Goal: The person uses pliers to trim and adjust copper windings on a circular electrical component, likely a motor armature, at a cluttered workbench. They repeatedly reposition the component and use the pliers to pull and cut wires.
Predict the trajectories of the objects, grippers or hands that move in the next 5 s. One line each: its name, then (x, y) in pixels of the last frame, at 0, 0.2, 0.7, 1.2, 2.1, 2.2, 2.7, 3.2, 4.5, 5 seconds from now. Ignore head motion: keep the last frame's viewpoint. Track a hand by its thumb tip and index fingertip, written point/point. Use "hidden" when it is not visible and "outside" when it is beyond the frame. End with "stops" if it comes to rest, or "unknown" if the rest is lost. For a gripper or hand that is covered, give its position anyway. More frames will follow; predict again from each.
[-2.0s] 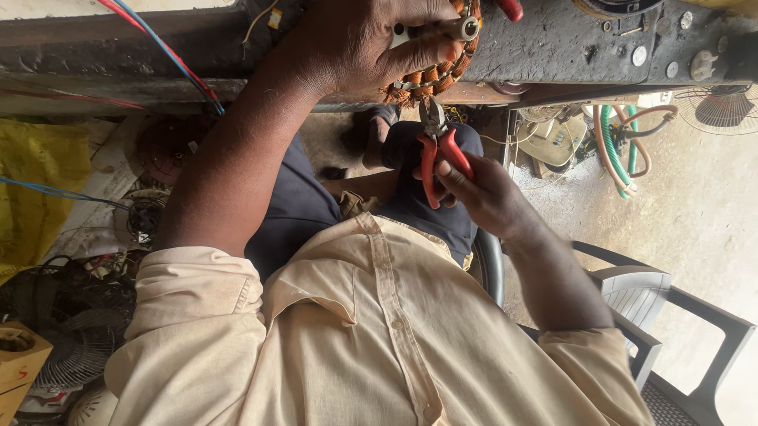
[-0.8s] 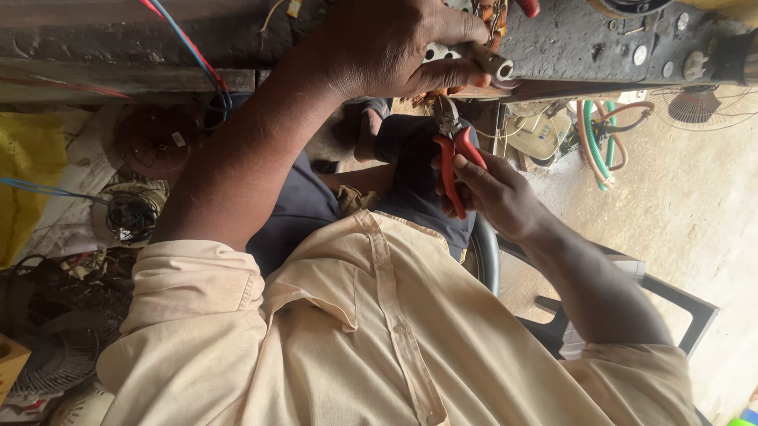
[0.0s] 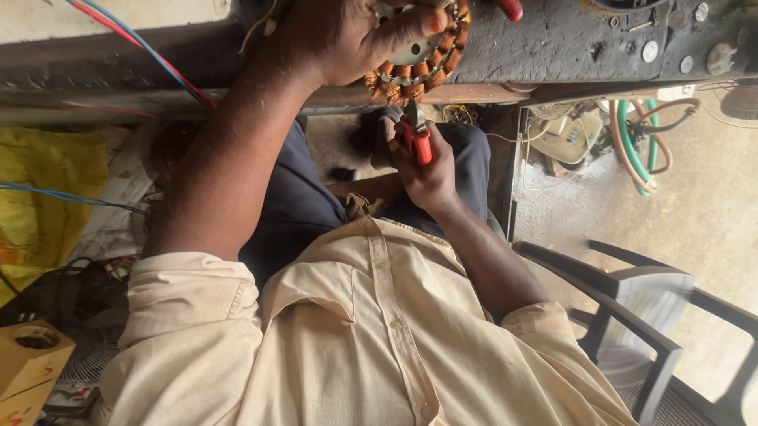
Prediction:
round copper-wound fan stator with shaft: (415, 47) (417, 44) (425, 49) (429, 49) (428, 50) (430, 50) (428, 50) (428, 50) (430, 45) (419, 43)
red-handled cutting pliers: (418, 135) (418, 135) (425, 141) (443, 139) (432, 140) (430, 139) (421, 137) stops
left hand: (431, 29)/(433, 9) (432, 35)/(427, 10) (437, 57)/(432, 41) (450, 82)/(449, 34) (443, 80)/(445, 43) (440, 79)/(444, 44) (436, 71)/(435, 43) (438, 59)/(436, 32) (443, 51)/(440, 19) (432, 28)/(430, 7)
right hand: (398, 147)/(401, 125) (397, 153)/(397, 126) (425, 169)/(415, 163) (448, 160)/(438, 169) (419, 167)/(411, 157) (416, 167)/(410, 153) (407, 161)/(400, 145) (401, 161)/(398, 148) (404, 158)/(400, 134) (408, 162)/(403, 141)

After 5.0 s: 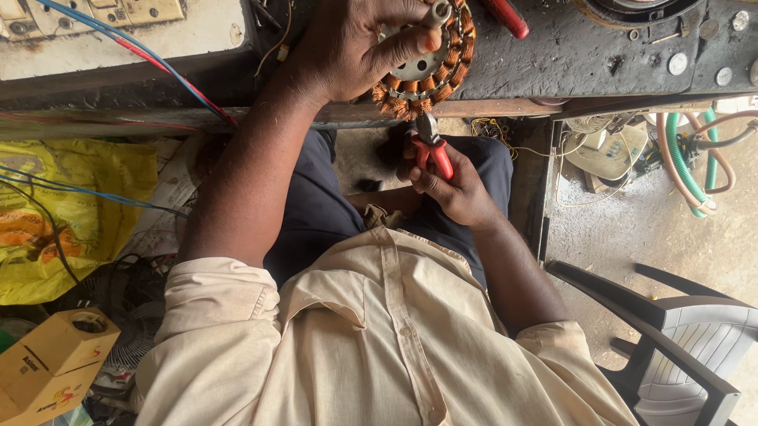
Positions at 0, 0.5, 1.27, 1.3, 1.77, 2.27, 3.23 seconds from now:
round copper-wound fan stator with shaft: (420, 59) (424, 57) (423, 59) (424, 59) (429, 62) (422, 43) hidden
red-handled cutting pliers: (431, 146) (433, 141) (425, 141) (424, 141) (421, 141) (418, 126) (379, 150)
left hand: (431, 45)/(433, 25) (435, 41)/(440, 23) (436, 46)/(432, 33) (435, 45)/(432, 32) (441, 42)/(429, 39) (420, 7)/(421, 13) unknown
right hand: (415, 173)/(411, 152) (411, 159)/(409, 145) (402, 151)/(402, 136) (401, 151)/(402, 137) (398, 142)/(401, 130) (398, 148)/(403, 122) (376, 170)/(383, 148)

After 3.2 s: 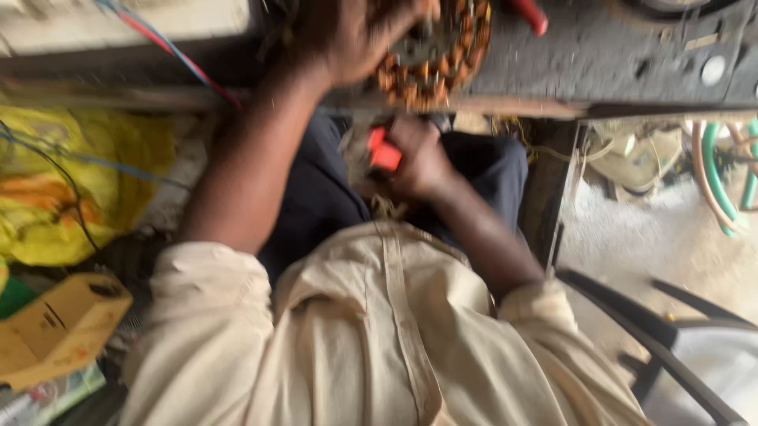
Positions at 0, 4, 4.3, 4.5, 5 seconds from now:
round copper-wound fan stator with shaft: hidden (419, 59) (405, 58) (405, 46) (403, 16)
red-handled cutting pliers: (384, 148) (442, 147) (428, 142) (429, 131) (427, 131)
right hand: (380, 169)/(387, 146) (408, 182)/(400, 171) (399, 169)/(399, 145) (403, 158)/(406, 128) (416, 162)/(424, 125)

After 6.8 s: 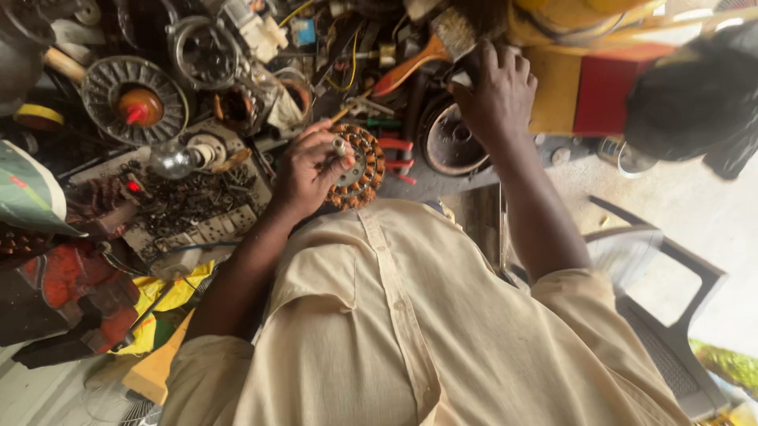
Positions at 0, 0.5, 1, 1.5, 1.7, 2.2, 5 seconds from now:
round copper-wound fan stator with shaft: (348, 167) (345, 156) (330, 164) (293, 187) (265, 222) (206, 275) (168, 330)
dark grey-brown rag: hidden hidden (607, 94) (472, 3) (380, 21) stops
left hand: (355, 162)/(351, 154) (346, 155)/(340, 150) (336, 165)/(330, 156) (298, 190)/(290, 180) (268, 224)/(260, 214) (206, 279)/(202, 271) (168, 331)/(166, 323)
right hand: (449, 87)/(485, 42) outside (594, 112)/(618, 122) (471, 3)/outside (298, 125)/(295, 97) (227, 165)/(202, 138) unknown

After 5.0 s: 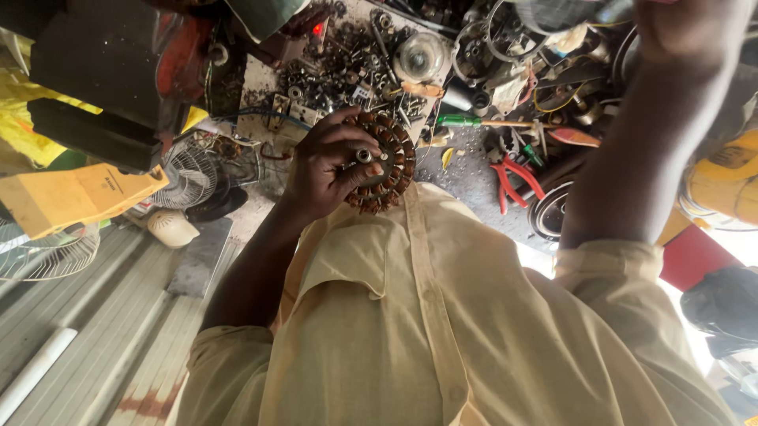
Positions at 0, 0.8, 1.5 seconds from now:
round copper-wound fan stator with shaft: (374, 162) (468, 146) (538, 147)
left hand: (380, 165)/(373, 154) (471, 147)/(461, 133) (543, 146)/(533, 140)

